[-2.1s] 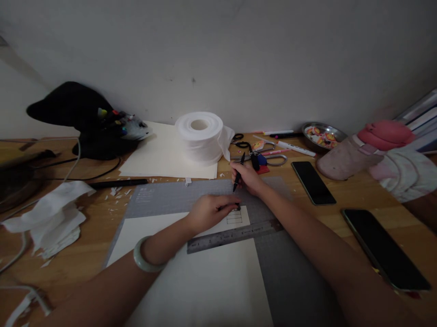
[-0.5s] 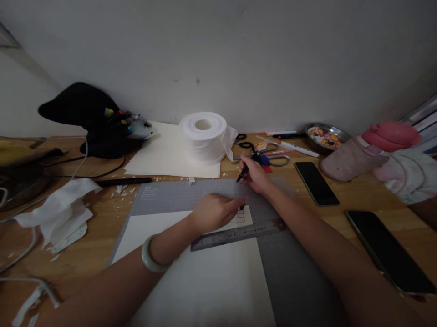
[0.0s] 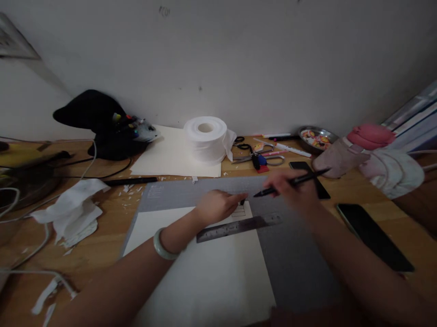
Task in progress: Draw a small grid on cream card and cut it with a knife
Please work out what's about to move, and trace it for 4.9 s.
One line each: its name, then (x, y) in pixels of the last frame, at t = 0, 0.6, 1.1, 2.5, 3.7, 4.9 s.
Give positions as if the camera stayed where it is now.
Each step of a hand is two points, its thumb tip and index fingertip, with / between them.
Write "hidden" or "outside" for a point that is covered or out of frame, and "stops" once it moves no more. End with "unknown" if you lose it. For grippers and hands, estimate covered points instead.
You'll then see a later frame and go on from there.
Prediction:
black pen: (290, 183) (265, 216) (262, 221) (268, 201) (271, 188) (251, 175)
right hand: (272, 177)/(267, 187) (250, 213)/(249, 214) (248, 215)/(248, 216) (252, 199)/(258, 203) (255, 187)/(258, 189) (240, 184)/(245, 190)

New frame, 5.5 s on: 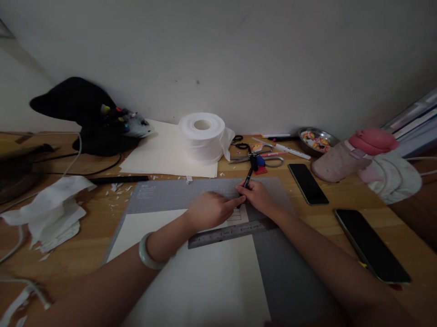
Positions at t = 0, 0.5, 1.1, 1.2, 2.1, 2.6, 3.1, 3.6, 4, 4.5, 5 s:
black pen: (249, 177) (249, 177) (249, 177) (249, 177) (254, 260) (234, 254) (231, 236) (230, 232) (231, 232) (256, 219) (244, 177)
right hand: (237, 187)/(240, 194) (238, 187)/(241, 194) (238, 188)/(240, 194) (237, 187)/(240, 193) (257, 240)/(247, 241) (237, 241)/(229, 236) (243, 228)/(232, 222) (242, 224)/(232, 220) (243, 224)/(232, 223) (253, 216)/(248, 213) (236, 180)/(237, 188)

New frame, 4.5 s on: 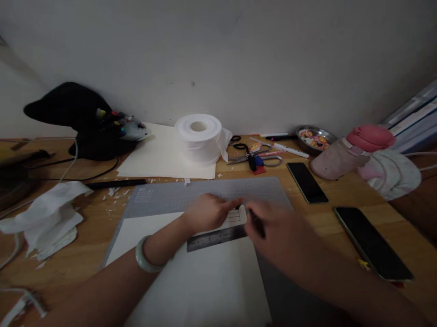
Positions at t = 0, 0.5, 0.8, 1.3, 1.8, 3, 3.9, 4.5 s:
black pen: (255, 220) (242, 178) (240, 179) (240, 182) (237, 178) (230, 182) (235, 179) (247, 169)
black pen cap: (237, 207) (237, 207) (237, 207) (237, 208) (237, 207) (237, 207) (237, 207) (230, 193)
left hand: (225, 211)/(241, 201) (227, 210)/(242, 201) (226, 210)/(241, 202) (227, 210)/(241, 201) (226, 210)/(241, 201) (226, 210)/(241, 201) (228, 210)/(240, 201) (223, 193)/(223, 191)
right hand: (252, 217)/(246, 215) (234, 181)/(236, 189) (232, 185)/(235, 192) (231, 189)/(229, 189) (232, 184)/(233, 189) (226, 194)/(240, 197) (230, 188)/(240, 194) (244, 170)/(244, 176)

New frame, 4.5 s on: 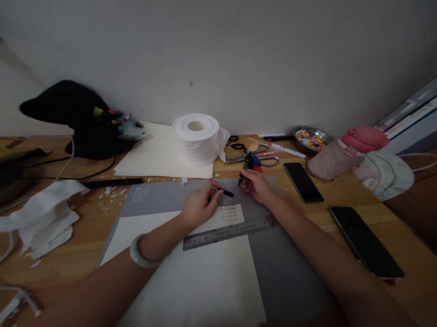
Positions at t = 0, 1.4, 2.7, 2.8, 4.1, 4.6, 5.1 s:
black pen cap: (226, 192) (219, 204) stops
left hand: (220, 192)/(220, 190) (222, 201)/(220, 204) (225, 201)/(220, 207) (226, 203)/(221, 208) (231, 209)/(222, 211) (232, 209)/(222, 210) (231, 210)/(226, 214)

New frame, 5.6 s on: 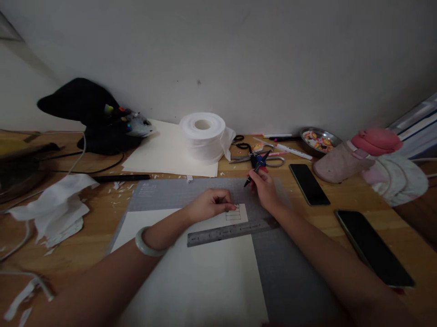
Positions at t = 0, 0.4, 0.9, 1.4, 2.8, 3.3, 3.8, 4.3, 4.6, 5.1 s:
black pen: (257, 169) (285, 169) (250, 241) (245, 228) (244, 229) (257, 201) stops
right hand: (249, 171)/(247, 177) (271, 171)/(266, 173) (236, 233)/(232, 234) (235, 224)/(229, 222) (237, 224)/(229, 222) (242, 205)/(239, 206) (239, 206)/(236, 207) stops

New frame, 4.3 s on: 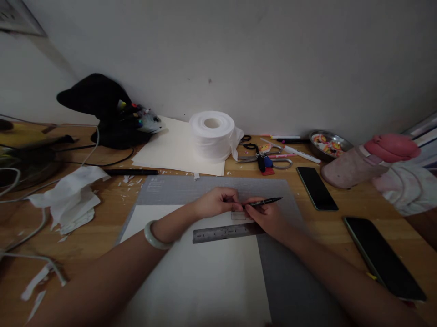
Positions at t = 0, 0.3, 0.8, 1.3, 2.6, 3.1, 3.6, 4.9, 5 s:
black pen: (262, 202) (262, 202) (262, 202) (265, 195) (239, 180) (241, 180) (243, 176) (258, 203) (258, 204)
black pen cap: (228, 200) (228, 200) (229, 200) (228, 200) (228, 199) (228, 199) (226, 196) (226, 185) (226, 187)
left hand: (241, 209)/(236, 210) (241, 209)/(237, 210) (241, 209)/(236, 210) (241, 209)/(237, 210) (240, 208)/(237, 211) (240, 209)/(237, 211) (241, 201)/(233, 203) (228, 174)/(222, 181) (229, 175)/(222, 182)
right hand: (245, 207)/(243, 209) (245, 208)/(243, 208) (245, 208)/(243, 209) (251, 199)/(252, 200) (232, 189)/(231, 193) (234, 189)/(233, 193) (234, 181)/(237, 187) (239, 201)/(246, 206) (238, 201)/(246, 206)

